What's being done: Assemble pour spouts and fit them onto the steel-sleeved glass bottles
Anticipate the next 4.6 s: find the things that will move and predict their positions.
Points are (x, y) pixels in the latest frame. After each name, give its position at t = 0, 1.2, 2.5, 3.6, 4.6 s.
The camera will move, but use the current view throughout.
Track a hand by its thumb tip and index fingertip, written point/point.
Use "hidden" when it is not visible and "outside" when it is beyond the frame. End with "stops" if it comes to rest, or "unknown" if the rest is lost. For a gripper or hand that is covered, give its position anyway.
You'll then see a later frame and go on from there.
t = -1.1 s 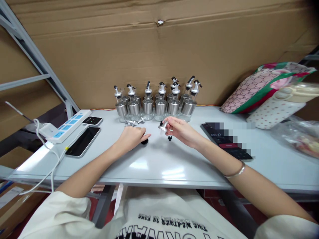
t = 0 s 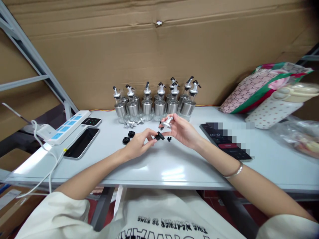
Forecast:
silver pour spout: (167, 123) (165, 126) (159, 129) (160, 138) (156, 133)
black round stopper: (159, 136) (158, 136) (156, 135) (157, 143) (156, 135)
left hand: (156, 141)/(157, 136) (154, 140)/(160, 132) (154, 141)/(160, 126) (152, 146)/(159, 138) (155, 138)/(158, 131)
right hand: (173, 114)/(168, 120) (170, 119)/(167, 122) (164, 124)/(161, 127) (163, 132)/(160, 133) (159, 139)/(155, 132)

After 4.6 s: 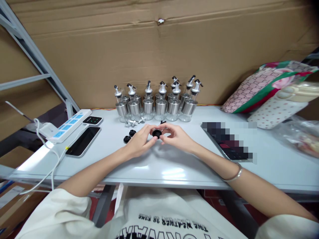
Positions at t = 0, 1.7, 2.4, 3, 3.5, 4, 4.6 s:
black round stopper: (157, 134) (158, 140) (156, 141) (156, 136) (156, 137) (155, 142) (157, 142)
left hand: (156, 137)/(159, 130) (154, 144)/(159, 130) (153, 146)/(158, 133) (154, 140)/(153, 133) (157, 141)/(157, 132) (153, 144)/(160, 141) (156, 144)/(161, 140)
right hand: (160, 138)/(156, 131) (161, 145)/(157, 139) (160, 146)/(156, 141) (158, 140)/(157, 134) (158, 140)/(157, 135) (169, 123)/(167, 125) (173, 128)/(173, 130)

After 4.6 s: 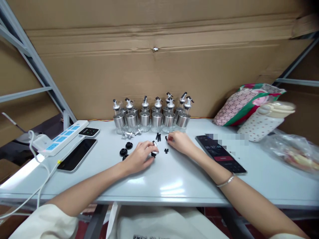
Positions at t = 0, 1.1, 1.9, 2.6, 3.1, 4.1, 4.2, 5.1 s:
small black spout lever: (166, 138) (160, 143) (157, 142) stops
right hand: (169, 140)/(169, 142) (162, 144)/(161, 146) (160, 146)/(162, 148) (159, 147)/(159, 151) (159, 146)/(160, 150) (156, 140)/(155, 139) (156, 140)/(154, 139) (159, 144)/(154, 147)

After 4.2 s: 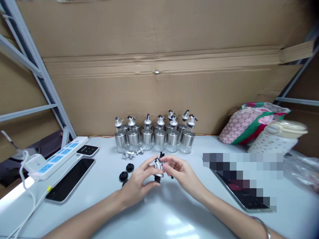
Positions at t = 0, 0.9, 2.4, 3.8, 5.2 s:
silver pour spout: (158, 167) (161, 172) (161, 111) (169, 134) (164, 159)
black round stopper: (158, 179) (159, 184) hidden (166, 143) (164, 169)
small black spout lever: (160, 163) (162, 166) hidden (174, 126) (166, 152)
steel-sleeved glass bottle: hidden hidden hidden (161, 186) (163, 193)
left hand: (159, 184)/(162, 176) (161, 189)/(165, 180) (168, 208)/(173, 207) (168, 216)/(170, 197) (171, 222)/(171, 196)
right hand: (161, 165)/(159, 161) (165, 170)/(159, 172) (159, 116)/(163, 116) (161, 124)/(160, 132) (157, 181)/(151, 152)

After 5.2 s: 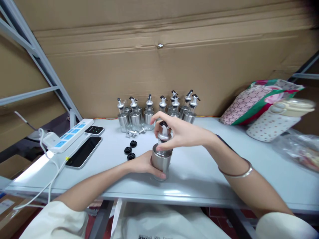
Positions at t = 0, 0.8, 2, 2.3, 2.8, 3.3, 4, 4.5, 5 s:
silver pour spout: (164, 133) (178, 93) (162, 96) stops
black round stopper: (163, 141) (176, 98) hidden hidden hidden hidden hidden hidden hidden
small black spout lever: (166, 127) (183, 90) hidden hidden hidden hidden hidden hidden hidden
steel-sleeved glass bottle: (161, 160) (165, 115) hidden hidden hidden hidden hidden hidden hidden
silver pour spout: hidden hidden hidden hidden (135, 133) (135, 134) (159, 152) (156, 153) (160, 144)
left hand: (167, 180)/(169, 164) (163, 152)/(163, 146) (154, 147)/(155, 145) (135, 131)/(136, 130) (132, 133)/(134, 131) (134, 135)/(133, 134) (161, 157)/(158, 153) (158, 147)/(156, 150) (159, 152)/(163, 144)
right hand: (157, 150)/(152, 128) (170, 99)/(175, 93) (170, 131)/(167, 133) (173, 128)/(169, 130) (171, 130)/(168, 132) (164, 141)/(164, 144) (165, 140)/(163, 143) (154, 160)/(157, 156) (165, 133)/(163, 139)

